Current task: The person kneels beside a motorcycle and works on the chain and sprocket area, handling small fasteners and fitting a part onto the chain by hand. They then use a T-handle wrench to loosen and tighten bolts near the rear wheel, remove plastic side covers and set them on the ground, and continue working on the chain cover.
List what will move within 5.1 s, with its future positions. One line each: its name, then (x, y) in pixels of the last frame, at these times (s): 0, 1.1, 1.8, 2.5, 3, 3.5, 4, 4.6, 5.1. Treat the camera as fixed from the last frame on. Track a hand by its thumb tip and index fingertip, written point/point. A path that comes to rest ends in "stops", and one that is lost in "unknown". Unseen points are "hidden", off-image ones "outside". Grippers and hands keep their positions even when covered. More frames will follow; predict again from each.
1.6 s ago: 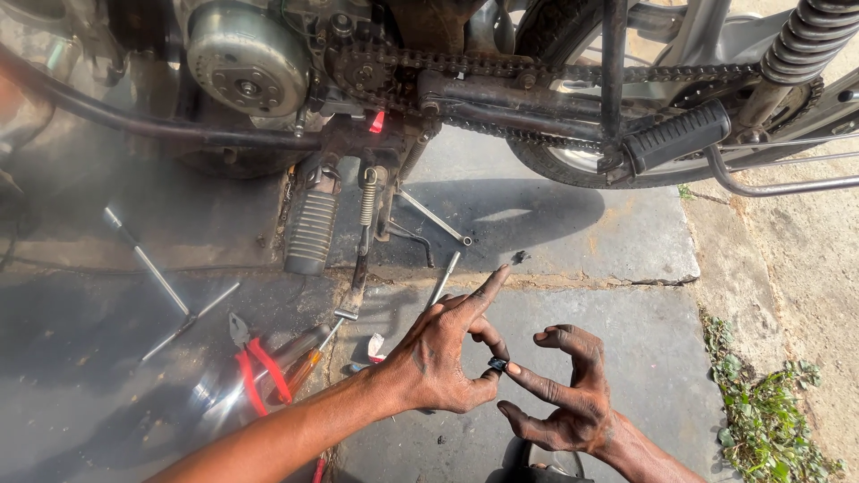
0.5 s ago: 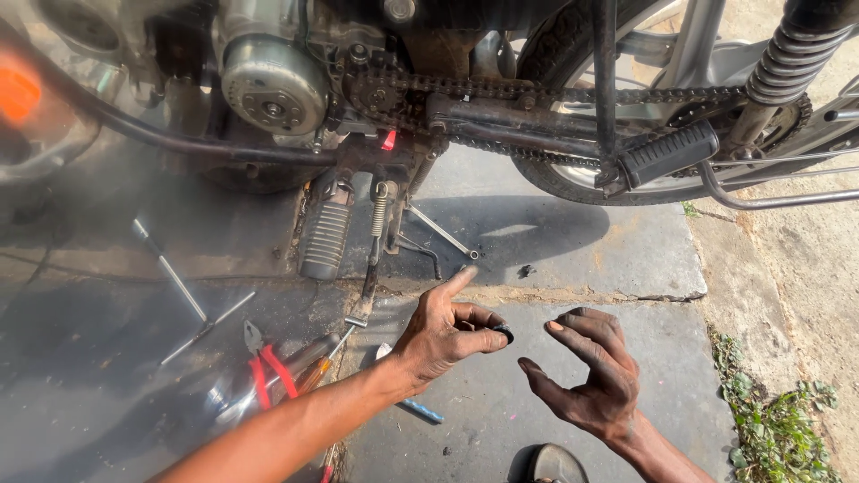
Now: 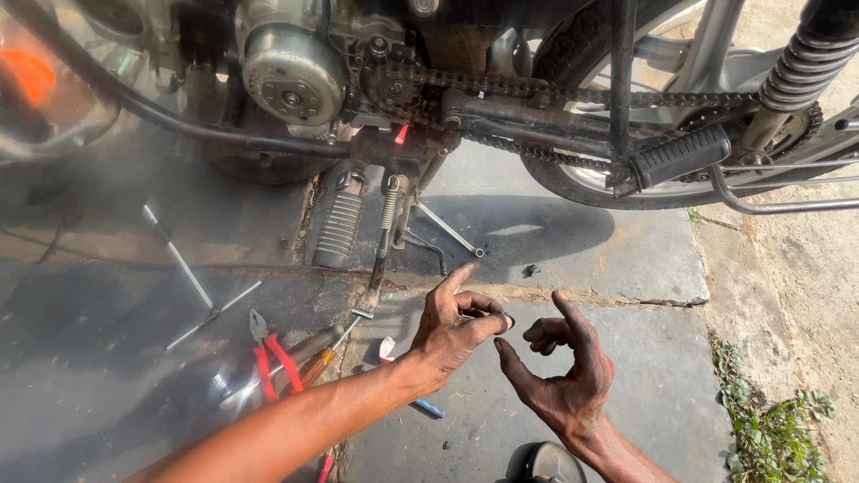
small black chain clip: (507, 322) (516, 270) hidden hidden hidden hidden hidden hidden hidden
left hand: (503, 324)/(471, 267) (515, 287)/(482, 221) (284, 26)/(237, 12) (365, 57)/outside (376, 65)/outside (376, 60)/outside (368, 49)/outside (369, 51)/outside (375, 50)/outside
right hand: (504, 347)/(556, 293) (506, 289)/(582, 239) (411, 126)/(422, 58) (399, 85)/(420, 52) (396, 68)/(412, 38) (391, 60)/(405, 29) (389, 60)/(404, 30) (388, 57)/(401, 28) (413, 65)/(429, 35)

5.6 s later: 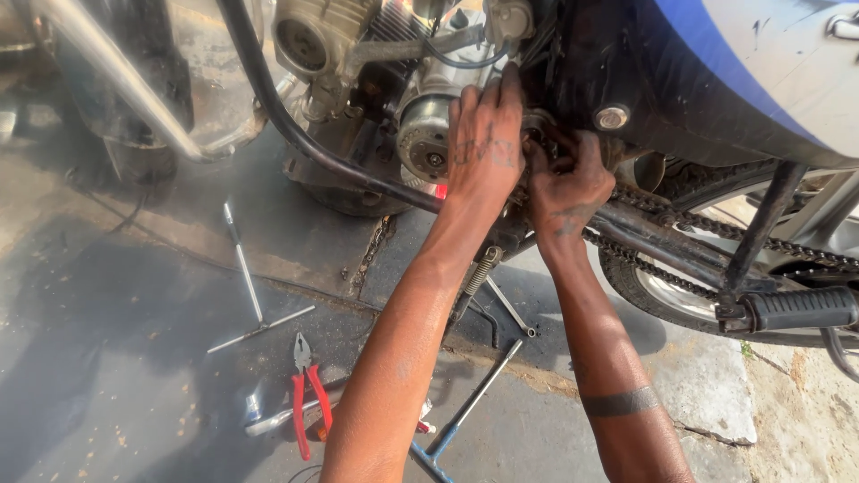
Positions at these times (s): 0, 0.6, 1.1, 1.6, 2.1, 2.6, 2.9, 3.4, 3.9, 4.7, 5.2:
left hand: (506, 133)/(505, 65) (509, 134)/(509, 68) (524, 127)/(516, 50) (519, 134)/(514, 58) (518, 123)/(508, 57) (513, 135)/(508, 65) (490, 154)/(508, 57) (491, 180)/(515, 93) (485, 258)/(488, 201) (495, 265)/(491, 210) (488, 266)/(492, 211)
right hand: (536, 144)/(561, 134) (539, 139)/(560, 144) (545, 127)/(560, 130) (539, 130)/(560, 124) (541, 127)/(558, 121) (539, 147)/(561, 132) (533, 137)/(556, 134) (581, 164)/(596, 151) (502, 189)/(548, 141) (495, 180)/(522, 148) (505, 178)/(537, 139)

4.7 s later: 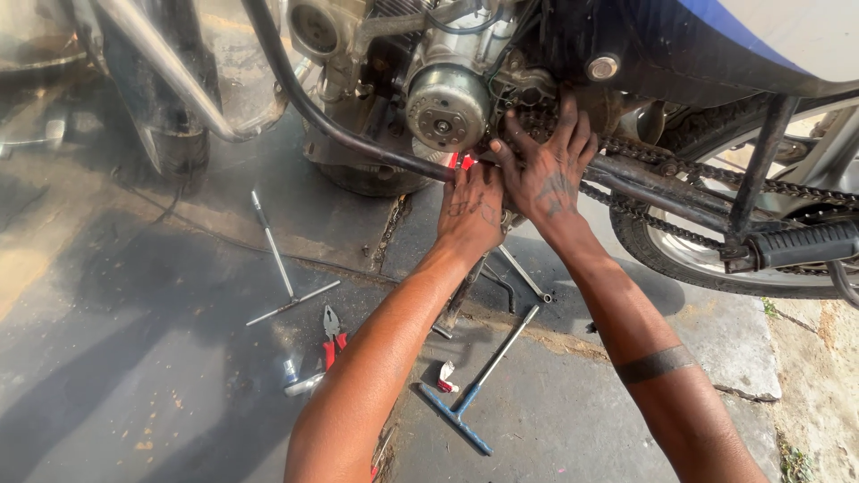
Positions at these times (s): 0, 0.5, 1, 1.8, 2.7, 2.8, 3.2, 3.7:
left hand: (499, 227)/(492, 176) (493, 229)/(493, 177) (494, 228)/(493, 178) (499, 197)/(476, 162) (498, 218)/(469, 202) (493, 216)/(466, 198) (494, 218)/(463, 192) (484, 220)/(454, 191)
right hand: (493, 146)/(516, 113) (502, 143)/(529, 104) (507, 142)/(541, 92) (494, 199)/(511, 166) (375, 444)/(362, 435) (367, 434)/(345, 423) (408, 334)/(406, 336) (429, 298)/(425, 301)

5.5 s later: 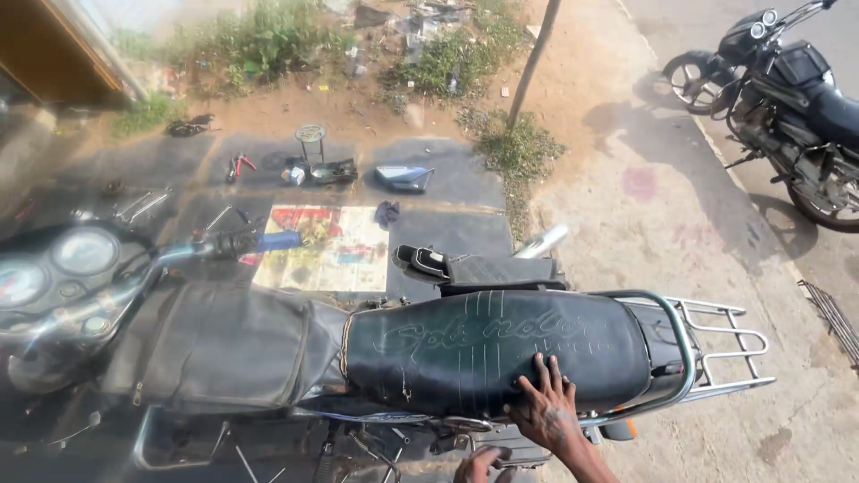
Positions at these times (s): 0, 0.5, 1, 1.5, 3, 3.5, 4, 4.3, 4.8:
gray chain cover half with large curved cutout: hidden hidden hidden hidden hidden hidden hidden (271, 45) (288, 398)
gray chain cover half with small round hole: hidden hidden hidden hidden hidden hidden hidden (432, 81) (735, 352)
black saddlebag flap: (499, 271) (474, 320) (504, 290) (492, 349) (446, 333) stops
left hand: (503, 451)/(492, 434) (401, 337)/(373, 294) (392, 331)/(403, 314) (405, 328)/(412, 314) unknown
right hand: (507, 408)/(518, 374) (508, 304)/(532, 303) (566, 317)/(559, 316) (571, 407)/(553, 397) (352, 351)/(366, 337) unknown

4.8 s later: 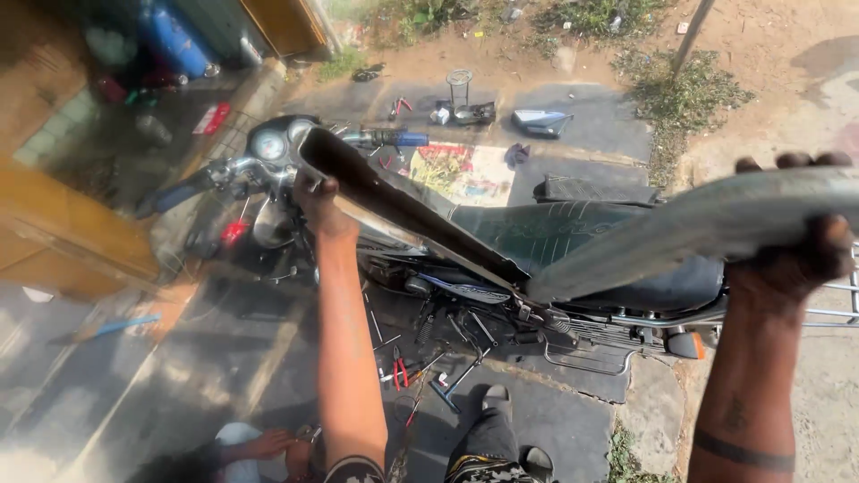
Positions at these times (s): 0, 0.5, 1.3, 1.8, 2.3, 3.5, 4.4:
gray chain cover half with large curved cutout: (403, 215) (313, 345) (486, 391) (517, 446) (523, 441) stops
gray chain cover half with small round hole: (698, 225) (657, 444) (605, 423) (570, 403) (534, 359) (544, 388) (514, 389)
motorcycle side stand with spring: hidden hidden (469, 300) (469, 300) (469, 300) (462, 353) (444, 335)
left hand: (335, 178)/(326, 144) (243, 342)/(258, 288) (489, 405)/(476, 377) (479, 421)/(469, 428) (485, 416)/(482, 406) (482, 382)/(490, 370) (472, 336)/(473, 322)
right hand: (819, 219)/(814, 174) (706, 437)/(736, 414) (604, 448)/(642, 443) (543, 424)/(555, 407) (498, 368)/(514, 363) (450, 353)/(447, 344) (456, 352)/(464, 355)

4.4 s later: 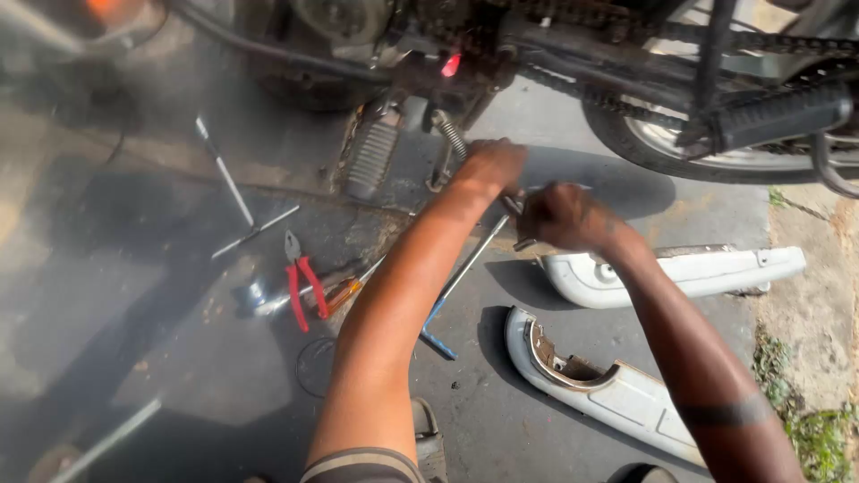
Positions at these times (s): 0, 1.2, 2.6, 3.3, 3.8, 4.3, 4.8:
blue T-handle wrench: (452, 284) (597, 275) (580, 208) (588, 207) (584, 202) (591, 176) (598, 191)
motorcycle side stand with spring: (490, 181) (492, 194) (504, 200) stops
left hand: (521, 198)/(517, 170) (534, 158)/(486, 166) (607, 68)/(605, 60) (615, 81)/(597, 58) (612, 67)/(607, 51) (590, 58)/(617, 39) (587, 53)/(613, 41)
right hand: (515, 225)/(527, 232) (618, 304)/(623, 294) (568, 259)/(577, 214) (592, 262)/(570, 227) (588, 226)/(566, 207) (612, 205)/(575, 178) (616, 206)/(586, 177)

